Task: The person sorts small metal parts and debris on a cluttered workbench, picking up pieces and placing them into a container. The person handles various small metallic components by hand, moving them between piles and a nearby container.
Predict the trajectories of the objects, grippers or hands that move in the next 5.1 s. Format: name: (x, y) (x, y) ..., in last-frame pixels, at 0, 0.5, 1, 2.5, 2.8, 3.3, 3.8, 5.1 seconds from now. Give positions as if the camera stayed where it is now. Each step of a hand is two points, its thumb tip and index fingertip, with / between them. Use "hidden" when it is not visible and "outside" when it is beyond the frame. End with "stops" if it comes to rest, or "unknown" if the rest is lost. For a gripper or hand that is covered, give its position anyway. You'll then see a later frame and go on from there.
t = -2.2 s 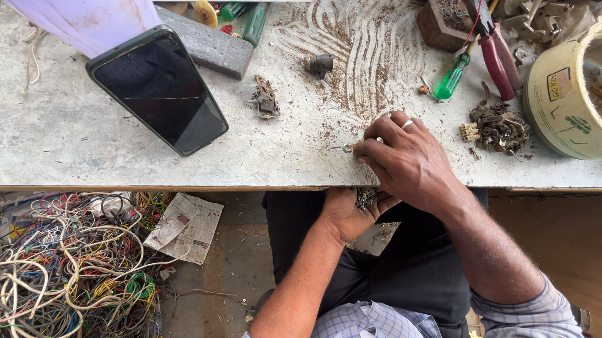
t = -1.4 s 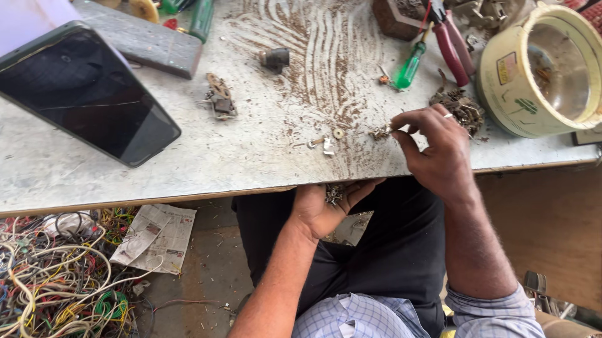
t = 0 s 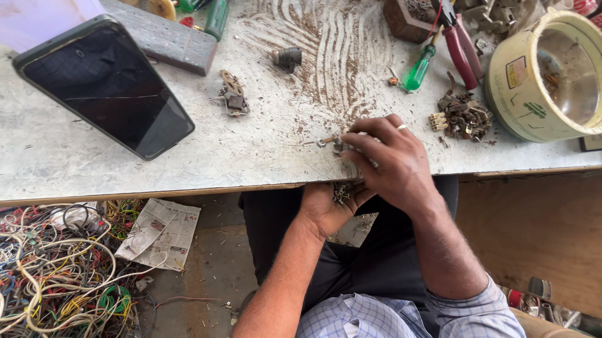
small shiny metal plate: (339, 146) (349, 134) (348, 125) (409, 127) (405, 133) hidden hidden hidden
right hand: (348, 153)/(347, 138) (350, 130)/(348, 125) (357, 127)/(351, 118) (418, 122)/(414, 115) (413, 128)/(406, 122) (378, 135)/(367, 127) (333, 144)/(339, 135) (414, 127)/(408, 120)

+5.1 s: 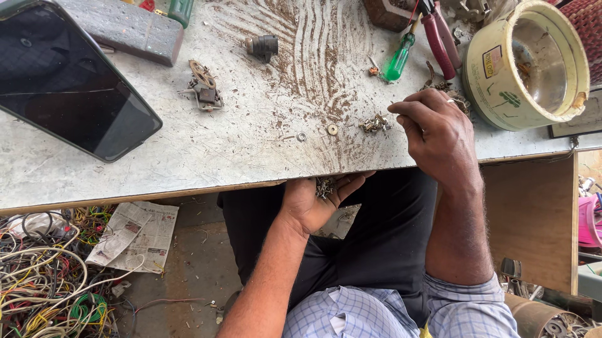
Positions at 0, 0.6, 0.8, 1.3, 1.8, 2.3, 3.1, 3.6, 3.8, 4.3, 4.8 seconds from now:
steel washer: (301, 137) (301, 137) (301, 137) (301, 137) (297, 139) (314, 185) hidden hidden hidden hidden hidden
round rusty metal disc: (201, 74) (201, 74) (201, 74) (201, 74) (201, 74) (201, 74) (241, 78) (265, 80) (283, 100) (451, 104) hidden
left hand: (315, 146)/(351, 148) (315, 148)/(342, 146) (315, 148)/(342, 148) (313, 148)/(342, 147) (306, 148)/(326, 145) (309, 149)/(329, 145) (315, 144)/(344, 145) (316, 142)/(351, 144) (314, 149)/(342, 145) (320, 147)/(349, 146) (322, 145)/(355, 147)
right hand: (399, 117)/(394, 109) (337, 137)/(334, 126) (338, 124)/(333, 117) (333, 127)/(326, 110) (320, 153)/(295, 137) (347, 198)/(316, 180) (215, 92)/(193, 72) (271, 97)/(266, 75) (289, 115)/(286, 84) (442, 114)/(459, 100) (445, 111)/(454, 97)

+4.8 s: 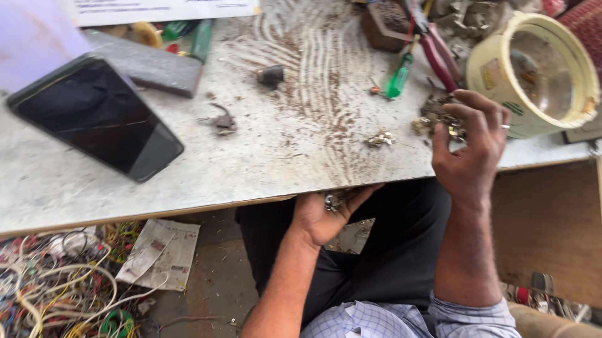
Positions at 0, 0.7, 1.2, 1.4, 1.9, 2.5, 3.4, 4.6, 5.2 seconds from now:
tiny brass contact: (211, 95) (215, 94) (274, 115) (345, 119) hidden hidden hidden hidden hidden
small dark square block: (224, 121) (224, 121) (224, 121) (224, 121) (224, 121) (224, 121) (290, 125) (457, 138) hidden
right hand: (439, 126)/(445, 113) (223, 93)/(201, 94) (272, 116)/(270, 113) (343, 126)/(337, 118) (389, 134)/(382, 126) (234, 131)/(221, 116) (283, 138)/(278, 123) (444, 144)/(467, 121) (444, 143)/(465, 130)

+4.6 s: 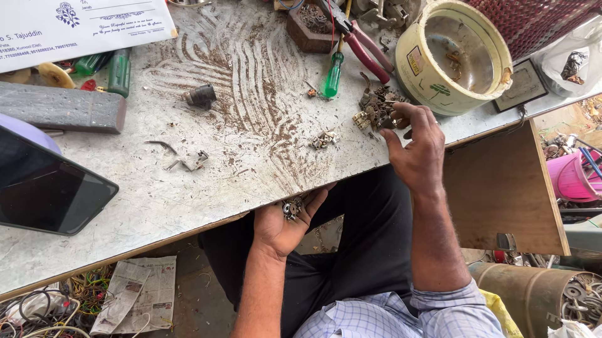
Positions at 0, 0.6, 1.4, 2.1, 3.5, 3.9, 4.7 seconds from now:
bent metal bracket with wire: (192, 162) (192, 162) (210, 165) (405, 125) hidden hidden hidden
thin curved metal strip: (163, 145) (163, 145) (163, 145) (163, 145) (163, 145) (188, 147) (255, 166)
left hand: (269, 173)/(305, 165) (279, 172)/(306, 164) (285, 184)/(291, 169) (275, 174)/(309, 168) stops
right hand: (381, 131)/(396, 105) (381, 130)/(396, 114) (212, 169)/(199, 156) (398, 120)/(409, 113) (188, 119)/(155, 123) (226, 147)/(185, 158) (356, 128)/(353, 114)

